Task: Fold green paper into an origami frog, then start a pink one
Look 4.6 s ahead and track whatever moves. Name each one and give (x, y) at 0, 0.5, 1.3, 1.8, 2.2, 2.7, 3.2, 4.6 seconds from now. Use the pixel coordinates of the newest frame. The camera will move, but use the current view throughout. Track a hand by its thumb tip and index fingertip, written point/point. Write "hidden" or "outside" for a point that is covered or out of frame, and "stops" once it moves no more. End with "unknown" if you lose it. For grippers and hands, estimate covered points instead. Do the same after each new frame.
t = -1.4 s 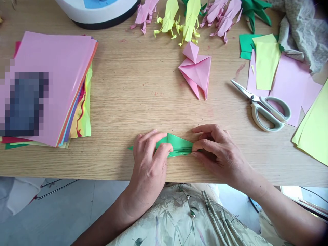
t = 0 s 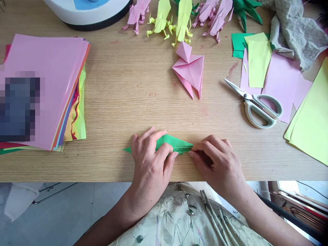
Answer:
left hand: (171, 152)/(171, 157) (173, 150)/(169, 157) (174, 148)/(168, 155) (173, 148)/(174, 148) (177, 156)/(186, 149) (173, 162)/(187, 153) (175, 162)/(188, 152) (174, 162)/(187, 150)
right hand: (195, 151)/(194, 154) (194, 151)/(193, 154) (197, 149)/(196, 155) (198, 150)/(197, 154) (197, 149)/(196, 154) (197, 148)/(197, 153) (205, 167)/(193, 155) (201, 167)/(193, 149)

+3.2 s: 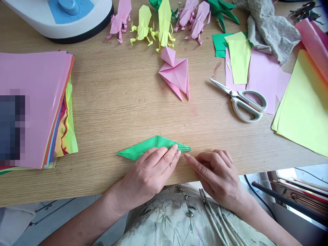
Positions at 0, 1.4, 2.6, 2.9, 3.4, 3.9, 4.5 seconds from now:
left hand: (170, 166)/(182, 154) (170, 165)/(181, 152) (172, 166)/(180, 154) (159, 168)/(169, 158) (157, 156)/(157, 159) (159, 153)/(154, 160) (157, 153)/(158, 149)
right hand: (201, 166)/(187, 156) (197, 166)/(187, 150) (186, 172)/(183, 153) (184, 170)/(181, 153) (184, 170)/(180, 149) (186, 170)/(175, 154) (188, 167)/(177, 155)

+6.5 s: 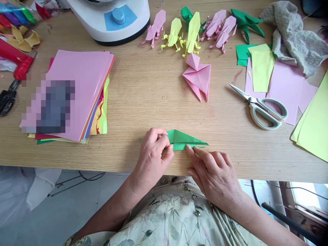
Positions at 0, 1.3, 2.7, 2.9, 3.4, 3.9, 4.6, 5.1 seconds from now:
left hand: (169, 145)/(168, 152) (168, 144)/(168, 149) (168, 144)/(165, 149) (159, 144)/(163, 150) (160, 150)/(161, 154) (163, 147)/(163, 150) (155, 145)/(152, 146) (158, 148)/(151, 145)
right hand: (191, 166)/(188, 147) (195, 166)/(196, 146) (181, 166)/(174, 149) stops

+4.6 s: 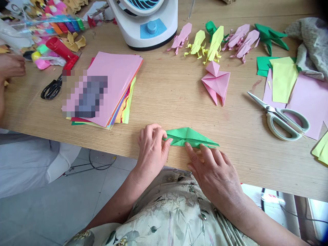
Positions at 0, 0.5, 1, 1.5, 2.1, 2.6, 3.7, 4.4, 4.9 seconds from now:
left hand: (169, 138)/(167, 139) (171, 142)/(166, 138) (179, 140)/(170, 119) (185, 153)/(188, 129) (191, 171)/(189, 140) (192, 174)/(191, 141) (194, 177)/(194, 142) (191, 178)/(187, 144) (179, 164)/(188, 158)
right hand: (191, 162)/(188, 145) (191, 162)/(187, 145) (192, 162)/(187, 146) (191, 162)/(188, 145) (194, 164)/(195, 146) (194, 167)/(193, 147) (213, 152)/(212, 139) (195, 165)/(192, 164) (207, 176)/(201, 173)

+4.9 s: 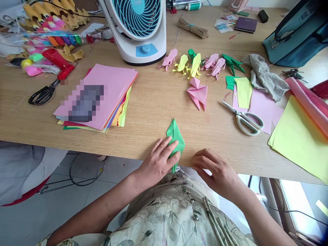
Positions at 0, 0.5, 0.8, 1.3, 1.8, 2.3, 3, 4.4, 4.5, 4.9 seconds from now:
long folded green paper: (175, 142) (176, 152) (175, 150) (171, 153) (178, 152) (180, 151) (180, 150) (179, 149) stops
left hand: (172, 161)/(179, 155) (163, 169)/(169, 167) (162, 156)/(168, 156) (165, 171)/(165, 147) (170, 156)/(175, 154) (168, 158)/(172, 155) (174, 156)/(176, 155) (171, 154)/(174, 154) (167, 153)/(170, 154) (163, 150)/(164, 153)
right hand: (196, 166)/(191, 165) (182, 170)/(173, 161) (172, 164)/(167, 145) (177, 166)/(175, 151) (184, 160)/(179, 149) (187, 161)/(182, 155) (185, 160)/(181, 157) (182, 156)/(179, 156) (182, 156)/(180, 157) (184, 155)/(179, 156)

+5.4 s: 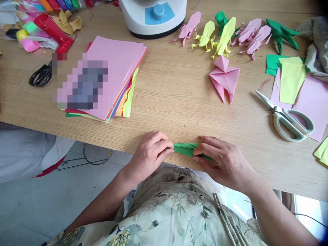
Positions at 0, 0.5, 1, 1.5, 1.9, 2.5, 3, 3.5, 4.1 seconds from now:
long folded green paper: (189, 150) (189, 148) (188, 149) (188, 149) (189, 150) (189, 149) (188, 149) (190, 150) (197, 150)
left hand: (173, 147)/(172, 150) (171, 148)/(170, 149) (162, 144)/(166, 147) (168, 145)/(167, 149) (167, 146)/(167, 148) (170, 147)/(168, 148) (162, 146)/(165, 146) (189, 154)/(187, 153) (192, 154)/(187, 157)
right hand: (197, 156)/(197, 160) (199, 153)/(197, 156) (198, 151)/(199, 158) (198, 151)/(199, 158) (200, 151)/(200, 158) (201, 152)/(199, 157) (201, 152)/(199, 157) (198, 152)/(199, 156) (203, 157)/(204, 162)

